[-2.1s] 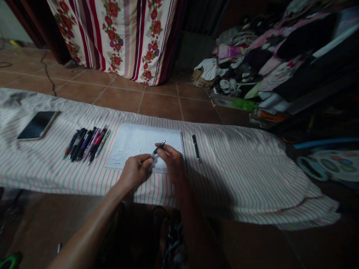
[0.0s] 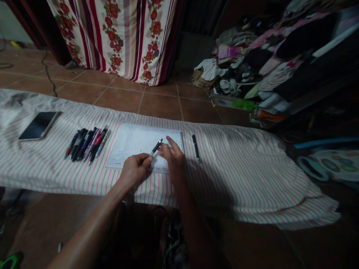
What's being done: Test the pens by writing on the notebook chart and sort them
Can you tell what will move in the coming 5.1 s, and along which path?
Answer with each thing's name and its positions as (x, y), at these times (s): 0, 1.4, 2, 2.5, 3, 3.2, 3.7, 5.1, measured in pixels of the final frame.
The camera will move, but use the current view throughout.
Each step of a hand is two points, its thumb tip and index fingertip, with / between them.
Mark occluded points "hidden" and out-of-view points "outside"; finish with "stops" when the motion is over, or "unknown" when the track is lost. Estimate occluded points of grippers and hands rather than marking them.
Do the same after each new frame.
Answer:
black retractable pen: (153, 153) (132, 145) (144, 149) (164, 140) (178, 147) (177, 148) (177, 153) (145, 131)
left hand: (153, 159)/(153, 162) (134, 144)/(137, 143) (144, 147)/(150, 144) (145, 154)/(149, 150) (148, 164)/(155, 154) (150, 166)/(156, 154) (151, 168)/(154, 155) (137, 157)/(141, 152)
right hand: (165, 145)/(165, 138) (142, 160)/(138, 150) (143, 156)/(145, 146) (169, 143)/(168, 138) (180, 143)/(180, 141) (180, 144)/(175, 142) (171, 146)/(175, 148) (140, 129)/(141, 131)

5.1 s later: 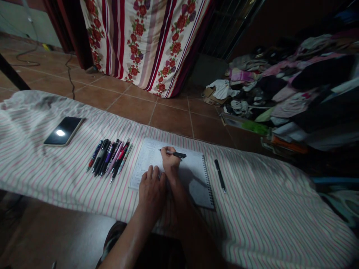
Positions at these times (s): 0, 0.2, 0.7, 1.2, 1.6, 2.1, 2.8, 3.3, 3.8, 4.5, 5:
black retractable pen: (173, 153) (172, 153) (172, 153) (178, 155) (192, 153) (230, 170) (223, 175) stops
left hand: (162, 181)/(164, 175) (161, 181)/(164, 174) (162, 181)/(164, 174) (162, 181)/(163, 176) (163, 185)/(164, 179) (170, 193)/(171, 185) (169, 193)/(170, 187) (163, 186)/(162, 183) (119, 169)/(122, 167) (122, 168)/(120, 167) (124, 167)/(123, 162)
right hand: (164, 148)/(164, 150) (163, 148)/(163, 150) (163, 149)/(162, 151) (169, 146)/(168, 148) (185, 149)/(181, 155) (221, 174)/(225, 174) (219, 175)/(222, 175) (222, 172)/(225, 168) (179, 189)/(177, 183) (164, 191)/(161, 188) (164, 190)/(160, 187)

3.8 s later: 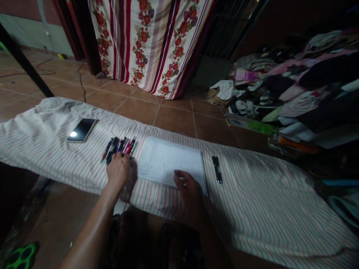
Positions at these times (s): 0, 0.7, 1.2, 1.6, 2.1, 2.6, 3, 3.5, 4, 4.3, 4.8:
light green patterned pen: (134, 149) (134, 150) (136, 151) (143, 151) (161, 162) (170, 166) stops
left hand: (127, 160)/(129, 159) (130, 160)/(128, 160) (131, 159)/(130, 156) (149, 158)/(148, 157) (174, 167)/(170, 163) (184, 171)/(179, 166) (185, 171)/(181, 165) (180, 168)/(178, 164) stops
right hand: (176, 176)/(175, 172) (164, 179)/(161, 177) (164, 178)/(161, 176) (166, 175)/(164, 173) (178, 168)/(174, 170) (188, 166)/(184, 171) (188, 166)/(186, 172) (188, 167)/(183, 168) (187, 167)/(183, 169) (187, 167)/(183, 172) (188, 166)/(184, 172)

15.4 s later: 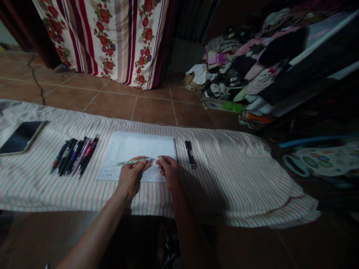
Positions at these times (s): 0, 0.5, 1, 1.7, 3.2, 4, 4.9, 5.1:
light green patterned pen: (134, 161) (134, 161) (134, 161) (134, 161) (128, 160) (130, 161) (127, 161) (126, 161)
small clear pen tip cone: (157, 159) (163, 157) (166, 158) hidden hidden hidden hidden hidden
left hand: (147, 161)/(145, 158) (147, 160)/(144, 158) (146, 161)/(144, 159) (147, 161)/(145, 159) (141, 160)/(139, 158) (143, 161)/(142, 160) (139, 161)/(139, 160) (138, 161)/(138, 161)
right hand: (159, 156)/(158, 159) (164, 156)/(162, 157) (167, 159)/(164, 157) (156, 161)/(153, 155) (157, 162)/(154, 157) (154, 160)/(151, 157) (159, 159)/(155, 159) (159, 159)/(157, 159)

